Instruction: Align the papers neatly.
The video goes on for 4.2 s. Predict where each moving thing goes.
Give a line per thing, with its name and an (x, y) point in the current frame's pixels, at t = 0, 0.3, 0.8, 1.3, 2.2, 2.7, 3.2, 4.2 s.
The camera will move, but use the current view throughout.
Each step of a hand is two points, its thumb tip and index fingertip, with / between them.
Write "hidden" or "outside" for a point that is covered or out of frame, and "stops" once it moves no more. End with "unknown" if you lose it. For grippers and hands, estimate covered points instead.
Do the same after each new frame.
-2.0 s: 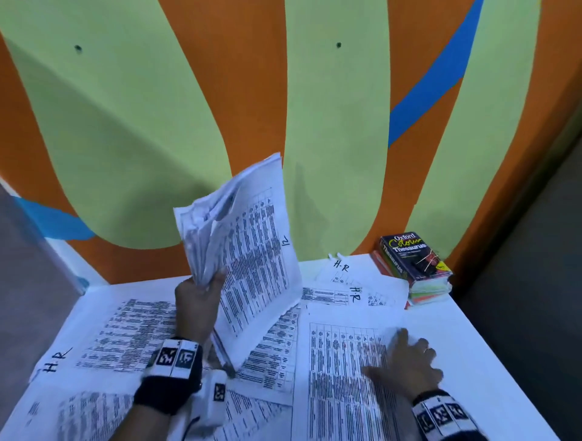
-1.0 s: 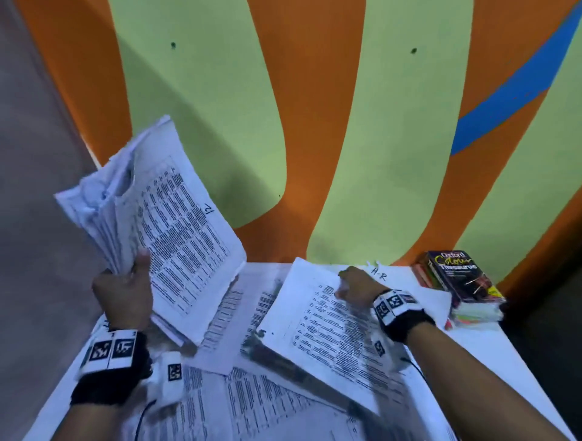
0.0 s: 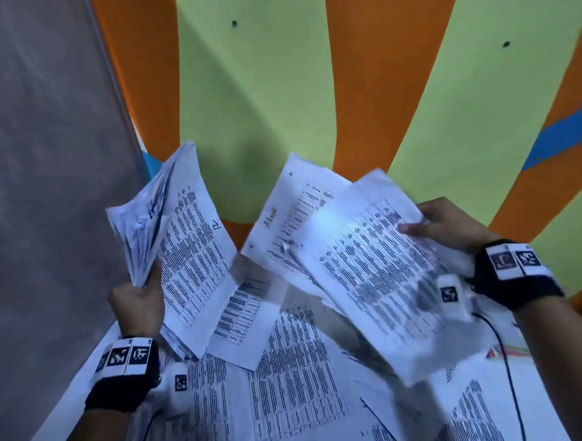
thick stack of printed papers: (182, 250) (135, 252) (114, 262) (165, 264) (276, 319) (356, 305) (351, 289) (363, 296)
printed table sheet: (382, 268) (288, 301) (257, 337) (351, 293) (351, 315) hidden hidden hidden
sheet marked Admin: (291, 218) (204, 255) (184, 309) (272, 195) (322, 194) hidden hidden hidden
sheet marked H.R: (244, 314) (244, 314) (197, 268) (278, 150) (376, 140) hidden hidden hidden
left hand: (158, 261)/(154, 272) (115, 272)/(114, 288) (93, 277)/(96, 300) (143, 268)/(144, 278) (312, 272)/(302, 270) (326, 265)/(305, 264) (323, 261)/(299, 229) (337, 279)/(320, 262)
right hand: (398, 229)/(419, 235) (297, 251)/(303, 245) (270, 281)/(265, 283) (386, 252)/(379, 238) (384, 285)/(392, 272) (397, 290)/(429, 251) (396, 269)/(401, 258) (404, 296)/(421, 271)

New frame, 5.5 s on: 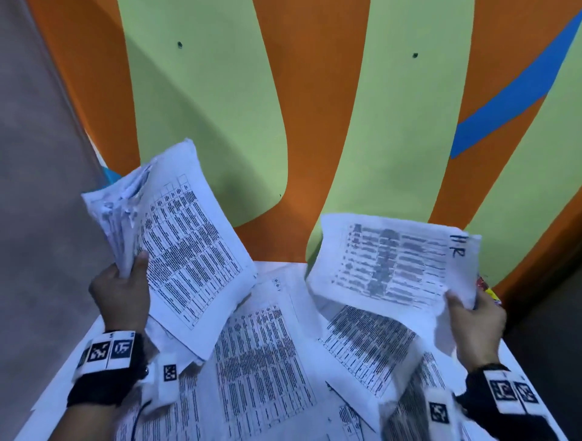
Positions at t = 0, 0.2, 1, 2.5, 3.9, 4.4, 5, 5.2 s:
thick stack of printed papers: (177, 246) (132, 249) (56, 284) (56, 294) (93, 281) (206, 274) (296, 245) (306, 285)
table sheet marked H.R: (396, 266) (361, 256) (232, 357) (155, 388) (299, 289) (290, 281) hidden hidden
printed table sheet: (261, 368) (261, 368) (261, 368) (261, 368) (241, 344) (233, 344) hidden hidden
printed table sheet: (177, 409) (177, 409) (177, 409) hidden (296, 406) hidden hidden hidden
left hand: (146, 251)/(144, 270) (89, 255)/(93, 268) outside/(4, 312) (13, 331)/(22, 329) (48, 287)/(53, 311) (217, 283)/(215, 288) (264, 256)/(252, 244) (275, 275)/(251, 247)
right hand: (451, 292)/(453, 299) (403, 301)/(406, 309) (242, 337)/(270, 308) (178, 373)/(204, 345) (321, 291)/(324, 280) (314, 269)/(315, 259) (329, 257)/(342, 234) (339, 267)/(361, 237)

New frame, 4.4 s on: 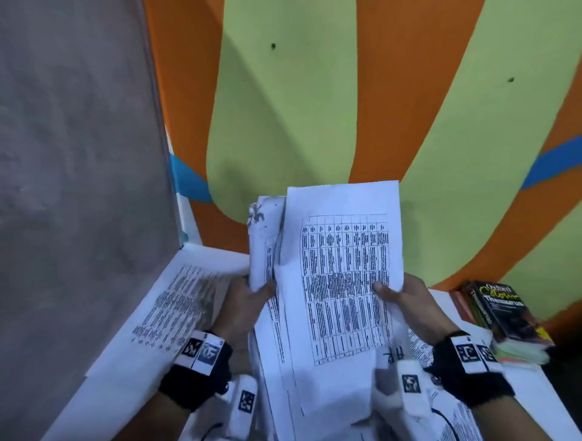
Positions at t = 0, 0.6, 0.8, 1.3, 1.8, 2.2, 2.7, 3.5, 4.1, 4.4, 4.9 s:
thick stack of printed papers: (266, 273) (365, 257) (368, 299) (369, 286) (369, 280) (264, 224) (170, 220) (216, 229) (269, 225) (277, 228) (266, 227)
printed table sheet: (253, 306) (253, 306) (253, 306) (253, 306) (253, 306) (253, 306) (268, 329) (308, 311) (446, 361) (424, 361) (463, 306)
torn sheet marked H.R: (423, 350) (423, 350) (423, 350) (423, 350) (423, 350) (423, 350) (423, 350) (423, 350) (423, 350) (423, 350) (390, 338)
left hand: (274, 283)/(274, 288) (331, 264)/(320, 250) (339, 284)/(314, 253) (348, 275)/(331, 265) (347, 276)/(329, 280) (241, 225)/(233, 244) (145, 233)/(143, 244) (196, 233)/(194, 247) (247, 230)/(237, 254) (257, 233)/(246, 253) (245, 230)/(236, 245)
right hand: (373, 283)/(371, 272) (396, 274)/(414, 253) (404, 285)/(427, 258) (410, 276)/(415, 262) (405, 283)/(411, 266) (332, 297)/(334, 285) (285, 308)/(280, 278) (336, 275)/(327, 269) (484, 390)/(501, 406) (430, 370)/(480, 378) (483, 314)/(487, 317)

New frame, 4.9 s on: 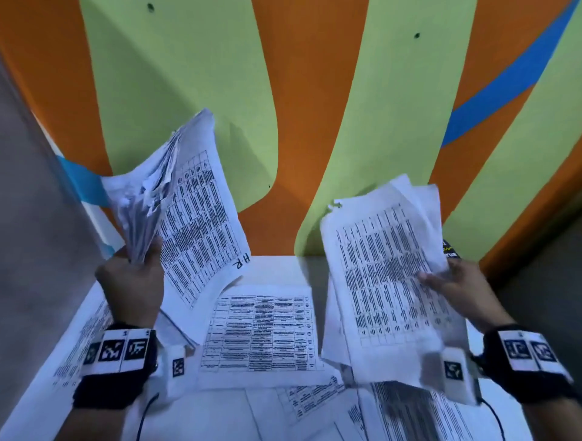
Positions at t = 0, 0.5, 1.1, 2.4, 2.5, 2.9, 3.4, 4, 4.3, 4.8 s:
thick stack of printed papers: (186, 227) (134, 240) (104, 259) (295, 238) (304, 256) (308, 258) (309, 243) (313, 260) (287, 238) (247, 236)
printed table sheet: (389, 277) (268, 329) (275, 273) (325, 235) hidden hidden hidden hidden hidden hidden
sheet with dense table: (262, 334) (262, 334) (191, 229) hidden hidden hidden hidden hidden hidden hidden
torn sheet marked H.R: (335, 318) (290, 265) (245, 211) hidden hidden hidden hidden hidden hidden hidden
sheet marked I.T: (418, 411) (418, 411) (418, 411) (418, 411) (418, 411) (418, 411) (418, 411) (418, 411) (418, 411) (440, 357)
left hand: (159, 236)/(153, 254) (95, 252)/(93, 269) (57, 268)/(60, 288) (278, 249)/(259, 250) (279, 261)/(262, 237) (279, 241)/(271, 228) (260, 210)/(244, 243) (286, 268)/(280, 267) (261, 247)/(249, 272) (226, 254)/(215, 279)
right hand: (417, 275)/(421, 277) (298, 294)/(303, 287) (315, 250)/(317, 248) (337, 250)/(351, 219) (338, 256)/(355, 224) (348, 209)/(361, 161) (352, 234)/(364, 220) (348, 269)/(352, 256) (388, 340)/(412, 317) (437, 335)/(442, 337)

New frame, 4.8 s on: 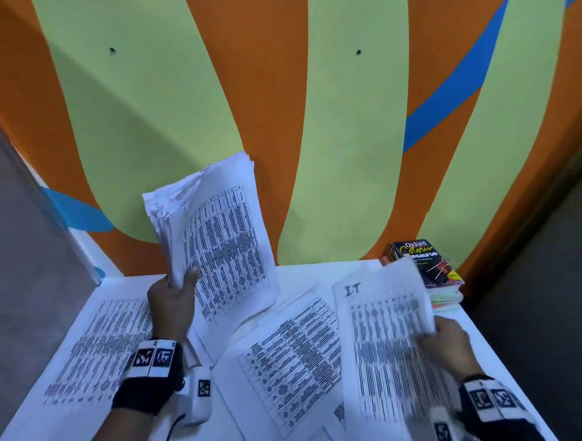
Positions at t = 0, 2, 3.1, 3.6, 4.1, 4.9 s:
thick stack of printed papers: (218, 250) (171, 282) (126, 300) outside outside (118, 299)
sheet marked I.T: (391, 355) (270, 326) (286, 352) (167, 305) (103, 356) (171, 243)
printed table sheet: (291, 364) (249, 398) (241, 358) hidden hidden hidden
printed table sheet: (98, 350) (98, 350) (98, 350) (98, 350) (98, 350) (133, 199)
left hand: (199, 268)/(187, 293) (153, 307)/(148, 333) (108, 325)/(105, 353) outside outside (107, 296)/(102, 317)
right hand: (417, 337)/(422, 338) (307, 326)/(308, 327) (317, 327)/(325, 321) (204, 304)/(216, 308) (142, 327)/(148, 327) (239, 233)/(248, 221)

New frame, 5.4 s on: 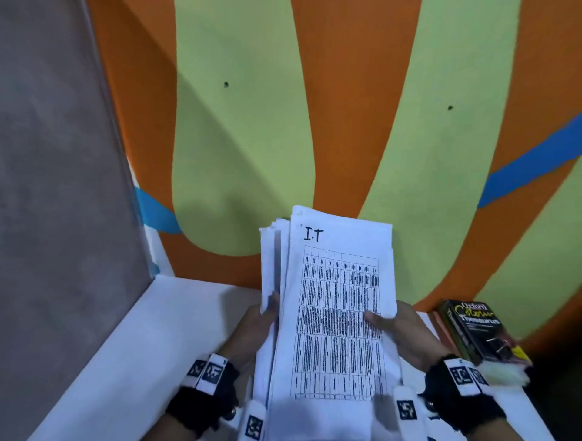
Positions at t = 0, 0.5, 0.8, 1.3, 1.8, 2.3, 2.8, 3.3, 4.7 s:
thick stack of printed papers: (314, 318) (365, 275) (360, 317) (380, 315) (381, 312) (372, 306) (382, 318) (399, 332) (402, 334)
left hand: (284, 289)/(297, 310) (328, 282)/(308, 278) (333, 303)/(317, 295) (353, 303)/(340, 277) (351, 270)/(345, 277) (354, 283)/(318, 278) (357, 296)/(341, 296) (375, 300)/(355, 308) (374, 303)/(365, 309)
right hand: (361, 313)/(361, 300) (400, 282)/(418, 261) (395, 320)/(407, 298) (421, 279)/(477, 239) (422, 280)/(433, 257) (408, 299)/(417, 286) (413, 284)/(442, 232) (369, 263)/(379, 261) (380, 267)/(379, 276)

